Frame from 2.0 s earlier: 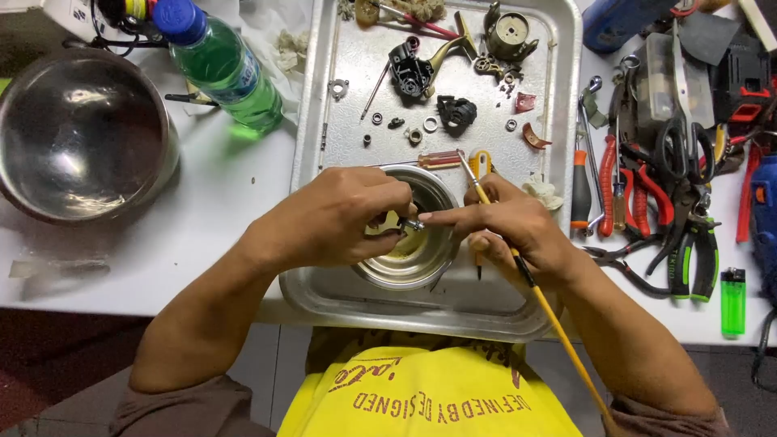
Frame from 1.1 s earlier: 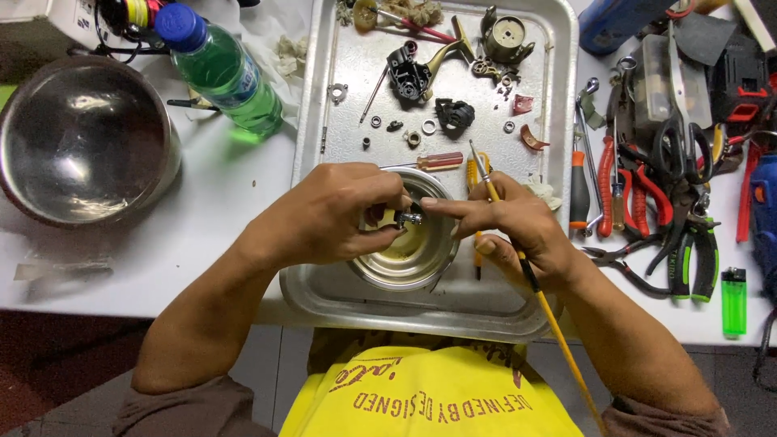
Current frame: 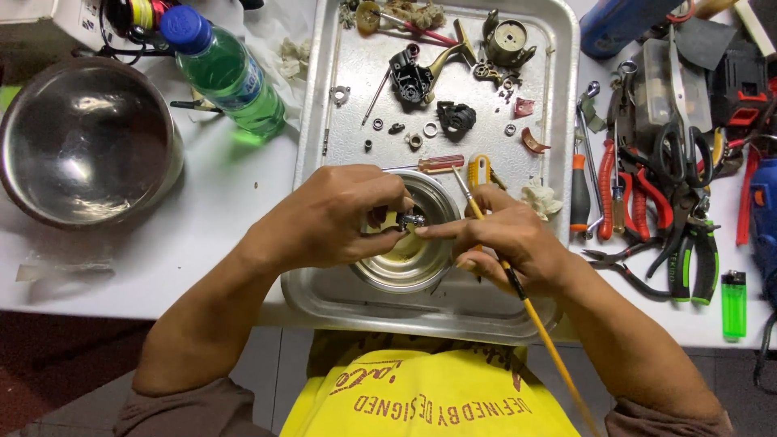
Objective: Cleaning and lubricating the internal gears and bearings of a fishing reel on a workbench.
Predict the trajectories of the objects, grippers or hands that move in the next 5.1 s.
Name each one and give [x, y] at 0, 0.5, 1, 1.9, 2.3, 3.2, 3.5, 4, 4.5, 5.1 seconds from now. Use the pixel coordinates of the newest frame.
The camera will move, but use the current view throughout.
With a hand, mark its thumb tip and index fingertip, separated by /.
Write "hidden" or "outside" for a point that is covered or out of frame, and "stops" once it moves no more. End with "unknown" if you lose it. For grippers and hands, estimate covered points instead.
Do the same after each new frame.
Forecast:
long yellow-handled paintbrush: [527, 302] [521, 304] [519, 300] [525, 297] [527, 293] [483, 261] [491, 268] stops
left hand: [400, 231]/[399, 216] [398, 230]/[397, 215] [396, 231]/[398, 217] [398, 230]/[400, 216] [396, 228]/[395, 214] [406, 250]/[412, 228] [409, 262]/[414, 235] [403, 254]/[415, 239] [403, 260]/[411, 249] [398, 243]/[405, 219]
right hand: [459, 260]/[455, 259] [455, 263]/[463, 262] [452, 266]/[461, 261] [460, 270]/[465, 260] [462, 253]/[471, 250] [450, 216]/[455, 207] [448, 226]/[453, 219] [449, 228]/[455, 218] [448, 229]/[453, 219] [450, 221]/[453, 211]

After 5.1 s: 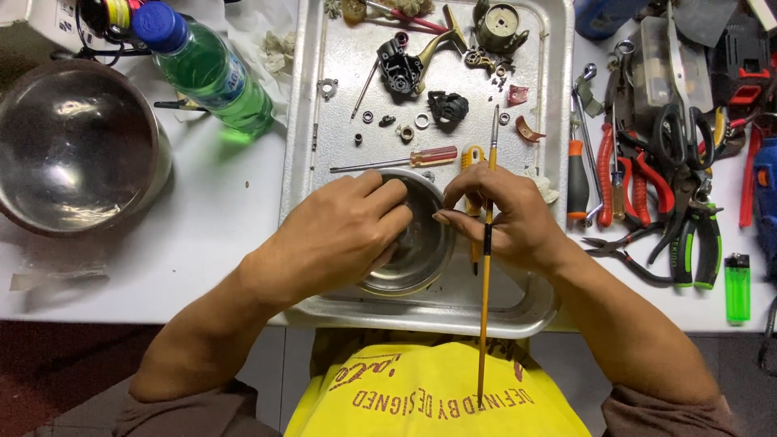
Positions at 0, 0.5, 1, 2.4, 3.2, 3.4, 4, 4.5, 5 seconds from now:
long yellow-handled paintbrush: [487, 255] [482, 250] [516, 279] [538, 287] [644, 245] [623, 252] [611, 232] [615, 246] [619, 236]
small metal reel gear: hidden [407, 220] [404, 211] [403, 214] [414, 203] [419, 205] [421, 213] [424, 221] [424, 219]
left hand: [392, 239]/[398, 214] [398, 233]/[413, 209] [390, 227]/[399, 205] [394, 226]/[404, 208] [410, 223]/[415, 184] [412, 226]/[421, 187] [419, 228]/[425, 200] [418, 237]/[428, 208] [416, 235]/[424, 206]
right hand: [444, 214]/[447, 204] [448, 209]/[451, 197] [460, 233]/[457, 227] [474, 244]/[452, 240] [513, 231]/[469, 220] [489, 227]/[468, 217] [473, 218]/[457, 215] [480, 232]/[460, 220] [486, 227]/[464, 218]

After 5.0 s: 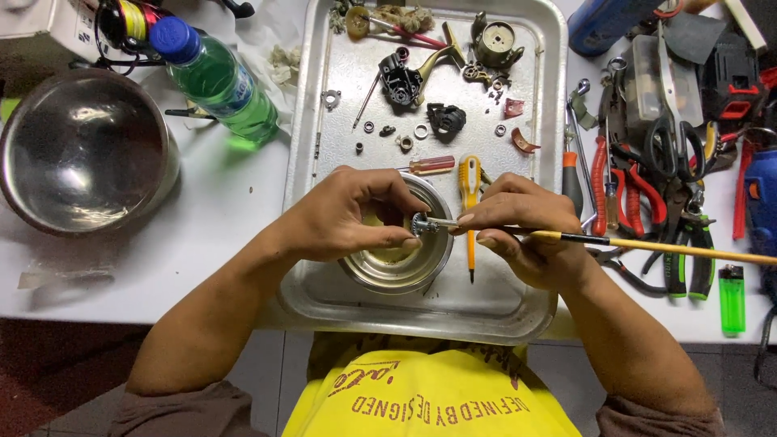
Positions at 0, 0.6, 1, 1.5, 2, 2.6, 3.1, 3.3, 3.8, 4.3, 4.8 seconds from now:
long yellow-handled paintbrush: [607, 242] [604, 210] [601, 251] [593, 235] [532, 261] [511, 282] [512, 281] [513, 280] [513, 278] [513, 269] [520, 265]
small metal reel gear: [421, 225] [426, 216] [422, 213] [417, 231] [405, 235] hidden hidden hidden hidden hidden [395, 235]
left hand: [414, 239]/[422, 212] [423, 223]/[421, 209] [420, 222]/[417, 203] [413, 241]/[425, 219] [396, 245]/[402, 224] [391, 253]/[404, 237] [394, 256]/[410, 252] [395, 257]/[409, 258] [398, 260]/[405, 261] [392, 242]/[399, 229] [379, 240]/[394, 226]
right hand: [480, 232]/[460, 223] [484, 213]/[463, 217] [472, 221]/[460, 210] [469, 243]/[454, 247] [456, 196]/[450, 180] [437, 224]/[444, 213] [438, 225]/[443, 213] [438, 225]/[444, 212] [439, 225]/[443, 208] [441, 217]/[444, 198] [458, 191]/[450, 180]

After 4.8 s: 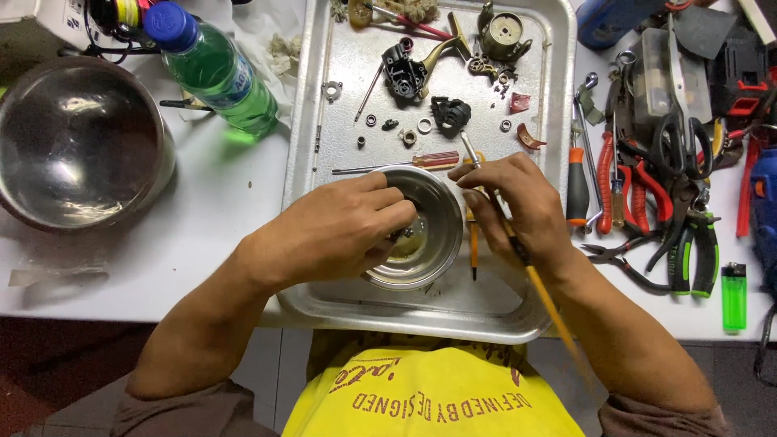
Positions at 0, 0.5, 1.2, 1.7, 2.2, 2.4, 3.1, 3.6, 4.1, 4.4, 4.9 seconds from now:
long yellow-handled paintbrush: [528, 265] [534, 292] [524, 302] [523, 299] [540, 310] [527, 307] [537, 310] [538, 311] [559, 310] [554, 315] [605, 248]
left hand: [383, 237]/[399, 223] [392, 234]/[397, 219] [397, 236]/[400, 220] stops
right hand: [466, 188]/[458, 176] [476, 215]/[442, 202] [451, 232]/[424, 219] [454, 229]/[430, 206] [461, 243]/[432, 225] [449, 246]/[421, 222] [460, 244]/[429, 222] [463, 246]/[431, 223] [469, 246]/[426, 236] [461, 257]/[424, 249] [498, 213]/[446, 210]

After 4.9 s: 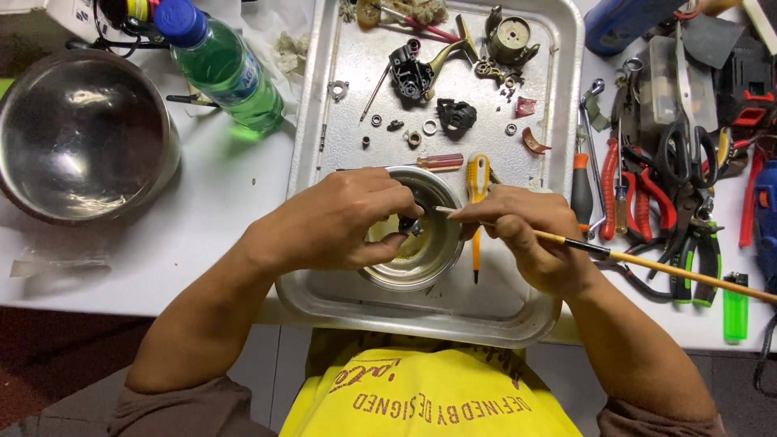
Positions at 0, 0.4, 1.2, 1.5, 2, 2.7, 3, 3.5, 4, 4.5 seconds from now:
long yellow-handled paintbrush: [609, 254] [601, 226] [589, 232] [589, 220] [608, 202] [624, 219] [606, 242] [545, 305] [567, 301] [562, 304]
small metal reel gear: [410, 226] [412, 229] [413, 230] [415, 231] [419, 228] [416, 226] [416, 224] [423, 225] [440, 237] [443, 233]
left hand: [402, 235]/[413, 220] [404, 237]/[417, 222] [408, 240]/[420, 227] [408, 241]/[423, 228] [411, 237]/[428, 221] [408, 233]/[431, 220] [409, 237]/[433, 219] [424, 240]/[440, 216] [443, 259]/[446, 223] [431, 235]/[427, 227]
right hand: [503, 217]/[450, 212] [461, 228]/[446, 225] [454, 234]/[445, 235] [454, 230]/[446, 231] [469, 218]/[456, 217] [479, 219]/[464, 222] [475, 208]/[456, 211] [437, 242]/[438, 221] [450, 236]/[442, 226] [452, 233]/[447, 226]

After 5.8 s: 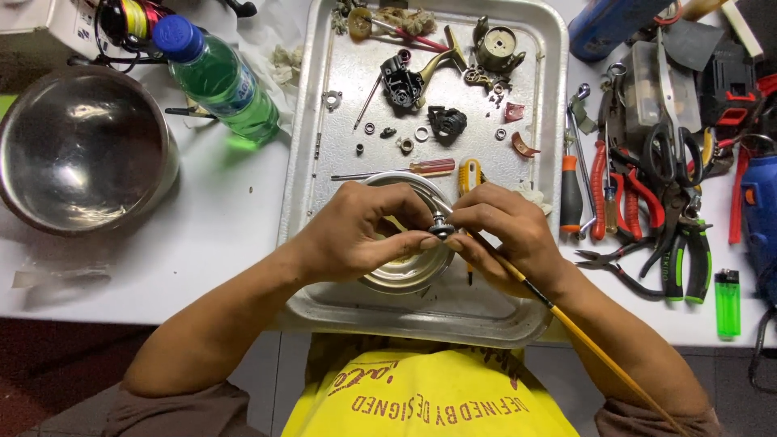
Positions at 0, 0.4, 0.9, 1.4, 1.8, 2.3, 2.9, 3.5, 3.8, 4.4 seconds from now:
long yellow-handled paintbrush: [552, 307] [555, 302] [575, 285] [548, 311] [556, 312] [551, 306] [547, 297] [561, 307] [544, 258] [583, 47]
small metal reel gear: [441, 227] [440, 225] [444, 228] [429, 212] [425, 212] [423, 212] [411, 209] [400, 204] [396, 201] [399, 206]
left hand: [433, 235]/[436, 224] [433, 235]/[436, 225] [435, 233]/[442, 211] [427, 228]/[429, 206] [421, 225]/[428, 206] [420, 228]/[425, 209] [415, 220]/[420, 200] [401, 220]/[404, 197] [396, 218]/[399, 195] [399, 222]/[403, 201]
right hand: [450, 232]/[441, 226] [452, 225]/[439, 227] [453, 221]/[438, 226] [498, 218]/[459, 200] [496, 226]/[456, 209] [487, 223]/[451, 210] [477, 207]/[462, 190] [541, 231]/[482, 184] [554, 186]/[507, 151] outside/[540, 7]

